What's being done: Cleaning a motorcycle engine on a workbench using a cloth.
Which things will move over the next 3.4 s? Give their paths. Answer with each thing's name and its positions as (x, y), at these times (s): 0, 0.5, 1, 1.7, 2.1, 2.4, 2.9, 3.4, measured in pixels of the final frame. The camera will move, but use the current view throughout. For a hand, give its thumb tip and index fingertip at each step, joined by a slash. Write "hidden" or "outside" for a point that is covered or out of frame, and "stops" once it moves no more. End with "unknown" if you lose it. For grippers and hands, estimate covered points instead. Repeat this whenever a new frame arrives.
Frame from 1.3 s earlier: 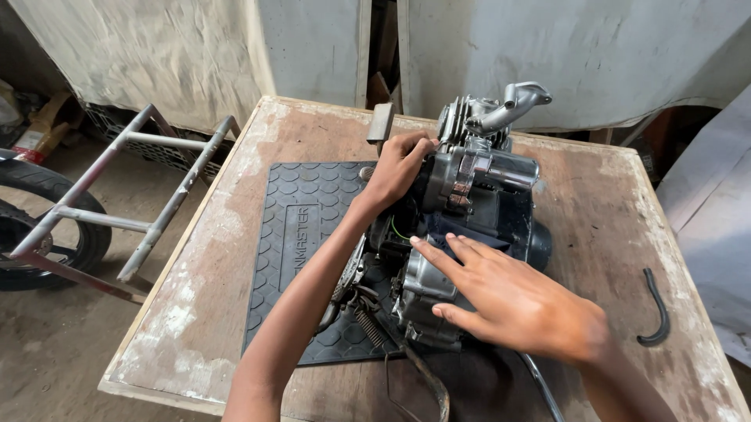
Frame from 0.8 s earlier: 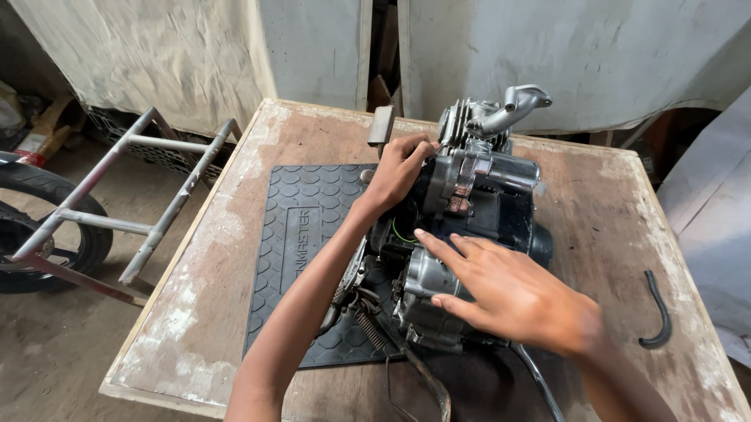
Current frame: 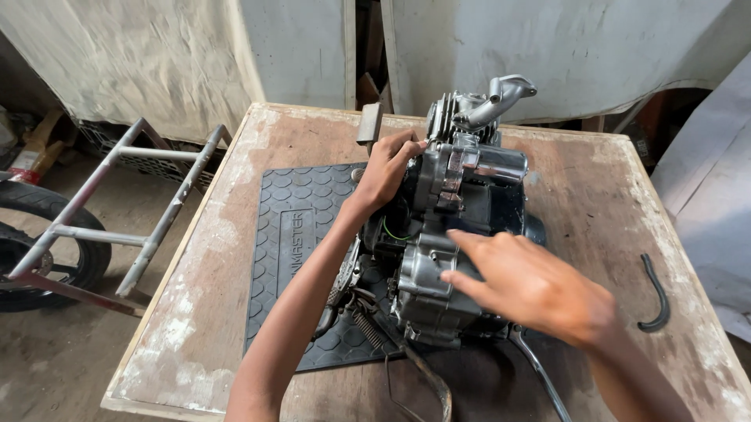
dark navy cloth: (483, 238) (505, 267) (491, 229) (487, 197) (481, 204) (471, 219) (467, 220) (481, 230)
right hand: (456, 279)/(461, 234) (479, 251)/(496, 216) (485, 208)/(486, 198) (436, 230)/(478, 228) (437, 239)/(487, 256) (437, 266)/(466, 232) (455, 269)/(468, 228) (483, 212)/(483, 200)

